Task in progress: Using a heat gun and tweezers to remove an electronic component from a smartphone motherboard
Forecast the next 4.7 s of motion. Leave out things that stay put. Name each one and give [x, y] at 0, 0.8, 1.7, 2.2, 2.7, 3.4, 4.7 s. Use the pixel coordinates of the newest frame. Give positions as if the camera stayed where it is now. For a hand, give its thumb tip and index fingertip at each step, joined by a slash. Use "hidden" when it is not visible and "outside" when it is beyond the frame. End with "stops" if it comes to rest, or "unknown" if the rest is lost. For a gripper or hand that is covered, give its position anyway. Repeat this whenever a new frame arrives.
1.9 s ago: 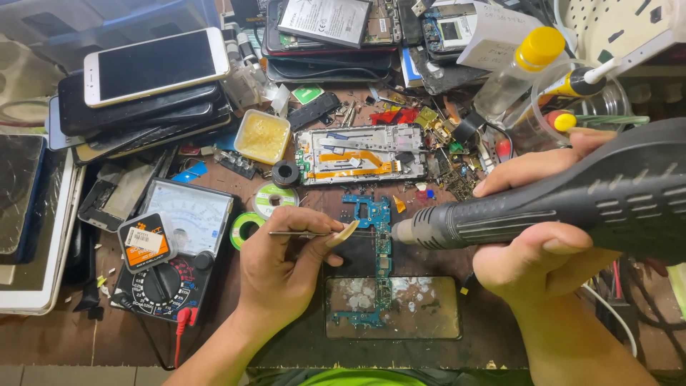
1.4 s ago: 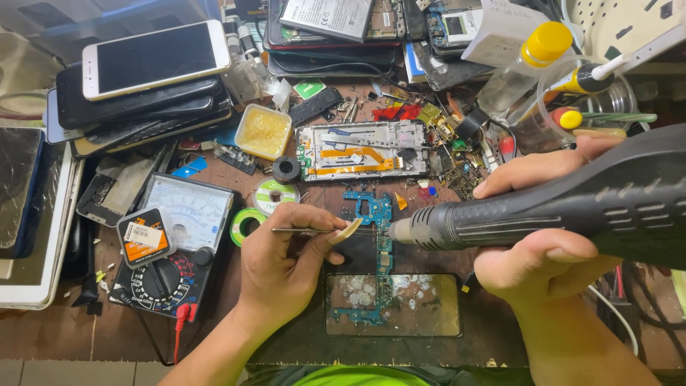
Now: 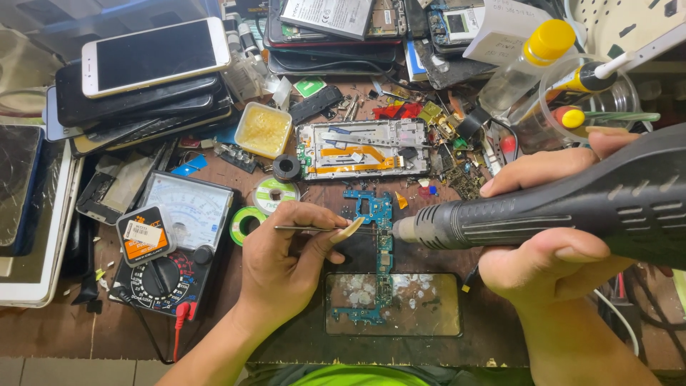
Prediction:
black heat gun: [572, 206] [572, 204] [571, 204] [571, 204] [572, 203] [572, 203] [538, 213]
left hand: [335, 231]/[327, 230] [334, 231]/[328, 231] [335, 231]/[329, 231] [335, 231]/[329, 231] [335, 230]/[328, 232] [334, 231]/[328, 231] [320, 233]/[320, 228]
right hand: [578, 218]/[494, 219] [580, 226]/[494, 214] [580, 226]/[493, 216] [578, 228]/[491, 212] [578, 225]/[494, 217] [579, 224]/[495, 217] [567, 229]/[510, 223]

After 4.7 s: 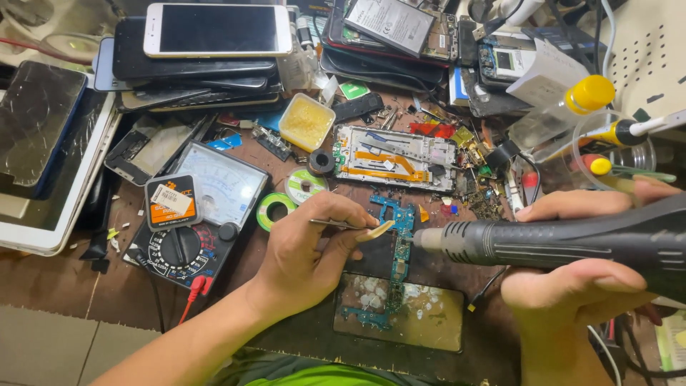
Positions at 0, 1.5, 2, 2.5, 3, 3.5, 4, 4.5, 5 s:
black heat gun: [584, 241] [574, 208] [601, 221] [602, 220] [602, 221] [606, 217] stops
right hand: [626, 257]/[545, 248] [580, 218]/[500, 219] [613, 219]/[524, 232] [612, 216]/[527, 240] [607, 215]/[524, 220] [620, 222]/[537, 244] [625, 222]/[527, 240] [610, 224]/[526, 233] [602, 225]/[522, 230]

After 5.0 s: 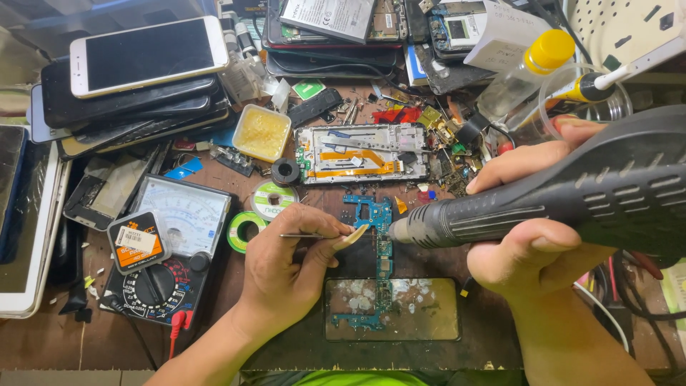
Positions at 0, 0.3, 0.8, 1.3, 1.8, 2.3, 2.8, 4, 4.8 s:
right hand: [550, 211]/[487, 216] [550, 216]/[484, 215] [553, 219]/[490, 217] [555, 229]/[482, 212] [549, 219]/[484, 217] [549, 221]/[485, 212] [550, 223]/[482, 212] [554, 222]/[479, 210] [540, 219]/[491, 217]

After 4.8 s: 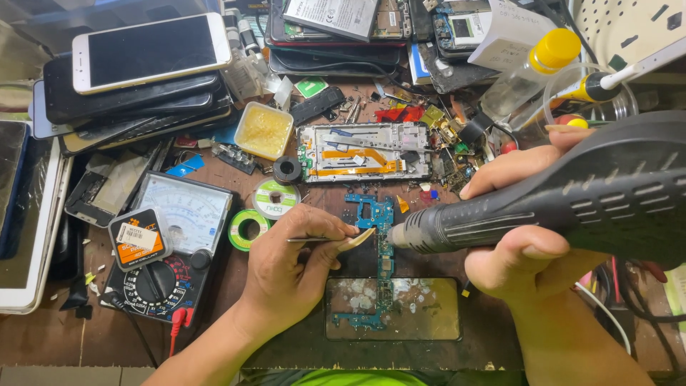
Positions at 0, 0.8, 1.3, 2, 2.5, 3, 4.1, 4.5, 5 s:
right hand: [546, 219]/[495, 217] [548, 218]/[494, 213] [552, 216]/[483, 207] [556, 227]/[486, 208] [551, 219]/[482, 215] [555, 226]/[492, 203] [553, 217]/[487, 214] [562, 218]/[487, 211] [563, 227]/[488, 220]

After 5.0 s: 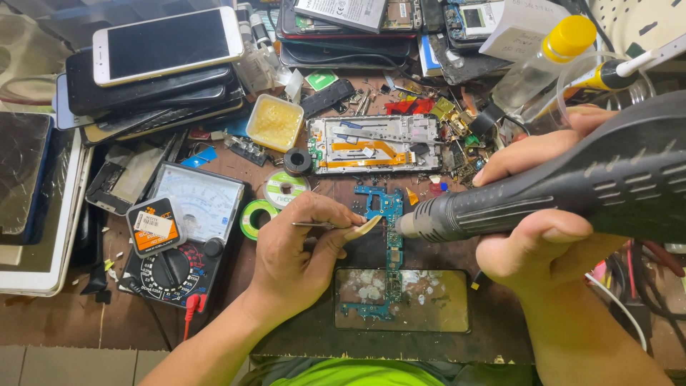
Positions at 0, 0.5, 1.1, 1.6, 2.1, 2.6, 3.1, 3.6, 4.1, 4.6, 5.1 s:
right hand: [574, 208]/[499, 208] [573, 199]/[507, 199] [562, 203]/[508, 211] [572, 208]/[527, 197] [567, 207]/[503, 211] [570, 204]/[530, 177] [566, 203]/[516, 201] [567, 207]/[511, 205] stops

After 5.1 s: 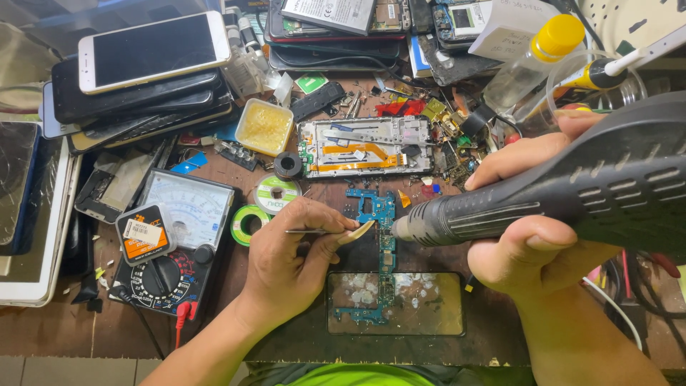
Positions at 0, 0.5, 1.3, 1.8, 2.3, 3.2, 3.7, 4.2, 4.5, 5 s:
black heat gun: [562, 190] [562, 189] [570, 191] [563, 190] [570, 192] [567, 191] [570, 194] [573, 200] [574, 205] [606, 220]
left hand: [334, 230]/[335, 228] [334, 230]/[333, 226] [332, 229]/[329, 227] [332, 231]/[329, 226] [330, 230]/[329, 227] [332, 231]/[331, 227] [337, 231]/[332, 229] [336, 237]/[333, 234] [336, 239]/[329, 237] [337, 244]/[327, 243]
right hand: [553, 216]/[498, 209] [550, 213]/[495, 207] [556, 221]/[481, 197] [549, 226]/[494, 194] [556, 217]/[481, 201] [558, 227]/[479, 199] [546, 238]/[493, 197] [547, 236]/[512, 187] [549, 248]/[488, 206] [592, 270]/[507, 211]

